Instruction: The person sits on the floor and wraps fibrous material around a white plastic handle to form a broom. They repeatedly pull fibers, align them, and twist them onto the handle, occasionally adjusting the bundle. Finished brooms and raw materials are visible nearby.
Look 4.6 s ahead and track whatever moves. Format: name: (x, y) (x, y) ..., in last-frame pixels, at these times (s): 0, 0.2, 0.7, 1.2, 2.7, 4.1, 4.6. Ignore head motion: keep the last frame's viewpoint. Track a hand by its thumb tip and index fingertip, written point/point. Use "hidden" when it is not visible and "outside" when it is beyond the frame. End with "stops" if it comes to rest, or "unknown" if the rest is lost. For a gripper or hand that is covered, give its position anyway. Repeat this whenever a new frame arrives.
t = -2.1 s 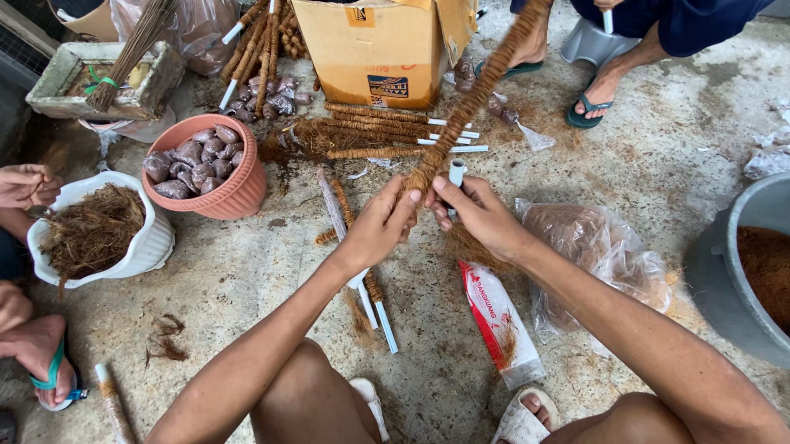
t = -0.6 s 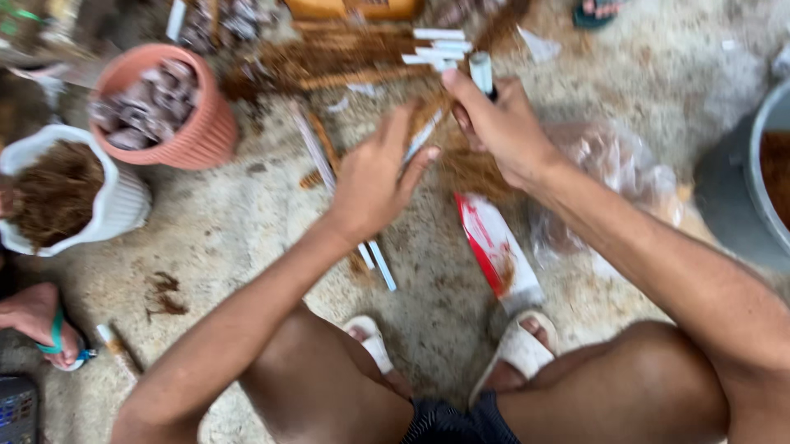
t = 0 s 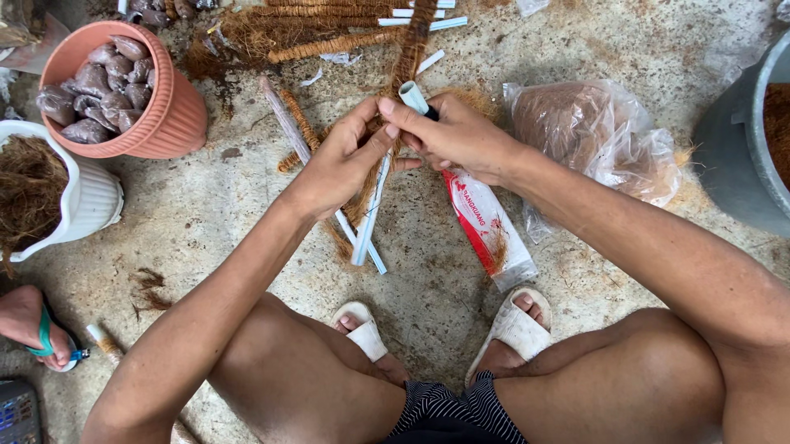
fiber-wrapped white plastic pole: (404, 76) (373, 69) (328, 74) (325, 85) (306, 96) (267, 80) (288, 72)
black thread spool on white tube: (418, 104) (413, 122) (385, 93) (404, 117) (352, 124) (312, 116) (351, 137)
small tuft of brown coconut fiber: hidden hidden hidden hidden (444, 144) (368, 180) (396, 163)
left hand: (402, 127)/(412, 119) (385, 124)/(393, 102) (377, 123)/(372, 99) (380, 133)/(397, 99) (340, 127)/(351, 98) (301, 117)/(307, 92) (337, 137)/(349, 110)
right hand: (384, 107)/(412, 150) (395, 87)/(407, 142) (394, 106)/(400, 101) (403, 85)/(403, 101) (453, 174)/(480, 181) (368, 175)/(359, 167) (395, 162)/(398, 144)

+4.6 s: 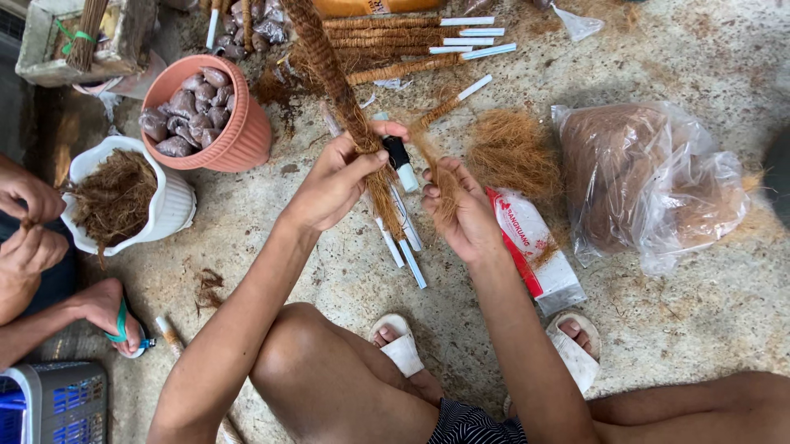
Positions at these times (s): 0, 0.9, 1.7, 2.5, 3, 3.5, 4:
fiber-wrapped white plastic pole: (344, 101) (314, 93) (364, 93) (379, 85) (346, 89) (343, 90) (334, 99)
black thread spool on white tube: (399, 159) (381, 143) (426, 180) (435, 180) (428, 148) (428, 155) (403, 158)
small tuft of brown coconut fiber: (441, 183) (454, 180) (444, 172) (453, 166) (438, 194) (430, 190) (449, 182)
left hand: (385, 159)/(398, 134) (367, 138)/(374, 115) (415, 175)/(429, 154) (424, 176)/(443, 154) (416, 158)/(433, 133) (409, 155)/(432, 140) (389, 144)/(408, 136)
right hand: (440, 182)/(444, 164) (441, 175)/(438, 177) (451, 164)/(455, 166) (448, 175)/(452, 159) (451, 185)/(444, 177) (433, 188)/(443, 176) (452, 178)/(442, 171)

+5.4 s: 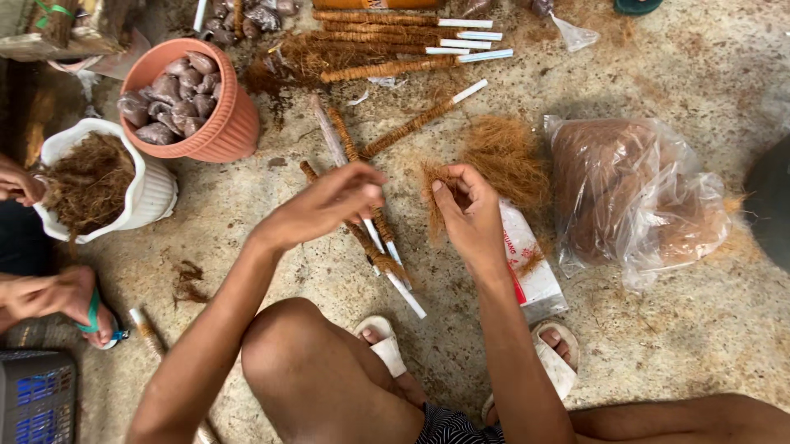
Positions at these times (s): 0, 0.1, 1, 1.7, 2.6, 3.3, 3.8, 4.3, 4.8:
left hand: (366, 197)/(381, 191) (416, 204)/(412, 185) (439, 159)/(443, 165) (450, 184)/(447, 170) (442, 171)/(449, 171) (430, 162)/(446, 165) (436, 162)/(439, 173) (441, 165)/(443, 171) (431, 150)/(441, 168)
right hand: (433, 185)/(432, 177) (429, 186)/(428, 179) (449, 173)/(444, 174) (446, 180)/(448, 181) (454, 177)/(454, 173) (462, 180)/(457, 179) (460, 176)/(457, 171) (461, 173)/(453, 174) (449, 179)/(444, 182)

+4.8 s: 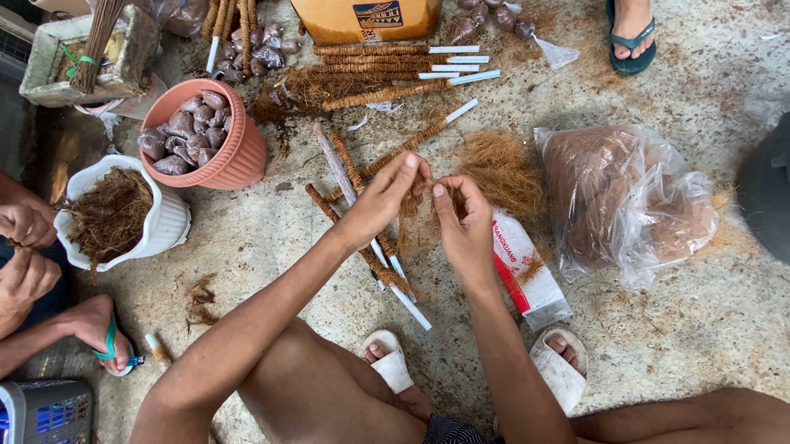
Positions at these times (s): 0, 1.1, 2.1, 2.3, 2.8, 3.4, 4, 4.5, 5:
left hand: (418, 164)/(429, 180) (432, 185)/(438, 191) (428, 176)/(431, 192) (429, 180)/(432, 195) (433, 186)/(437, 189) (424, 177)/(432, 188) (422, 179)/(432, 177) (417, 185)/(427, 177) (430, 180)/(435, 185)
right hand: (436, 189)/(432, 193) (436, 198)/(437, 196) (437, 194)/(441, 190) (437, 194)/(439, 191) (444, 188)/(445, 190) (441, 190)/(445, 186) (439, 193)/(442, 192) (438, 198)/(438, 197) (454, 182)/(457, 178)

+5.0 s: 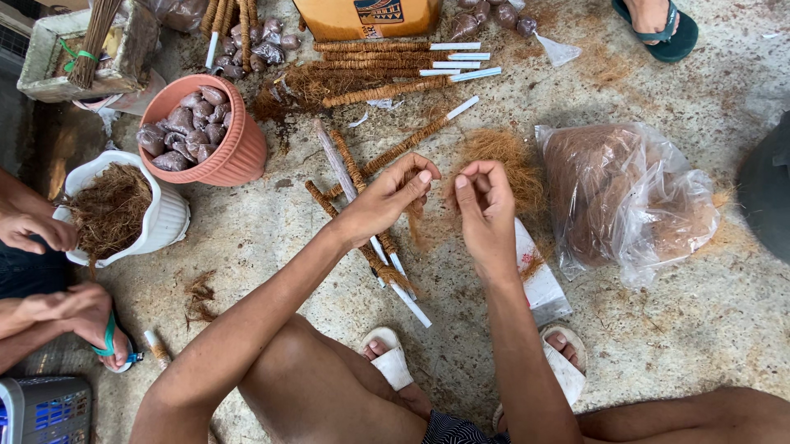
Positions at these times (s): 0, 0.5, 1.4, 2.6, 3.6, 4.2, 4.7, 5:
small tuft of brown coconut fiber: (417, 212) (382, 217) (426, 181) (432, 194) (432, 189) (430, 188) (427, 185) (430, 191)
left hand: (431, 176)/(437, 181) (394, 161)/(408, 172) (434, 173)/(435, 173) (441, 198)/(443, 194) (434, 195)/(430, 195) stops
right hand: (455, 178)/(459, 174) (505, 166)/(512, 161) (446, 186)/(450, 177) (451, 197)/(454, 172) (443, 201)/(450, 165) (438, 205)/(445, 164) (436, 194)/(441, 180) (441, 200)/(442, 199)

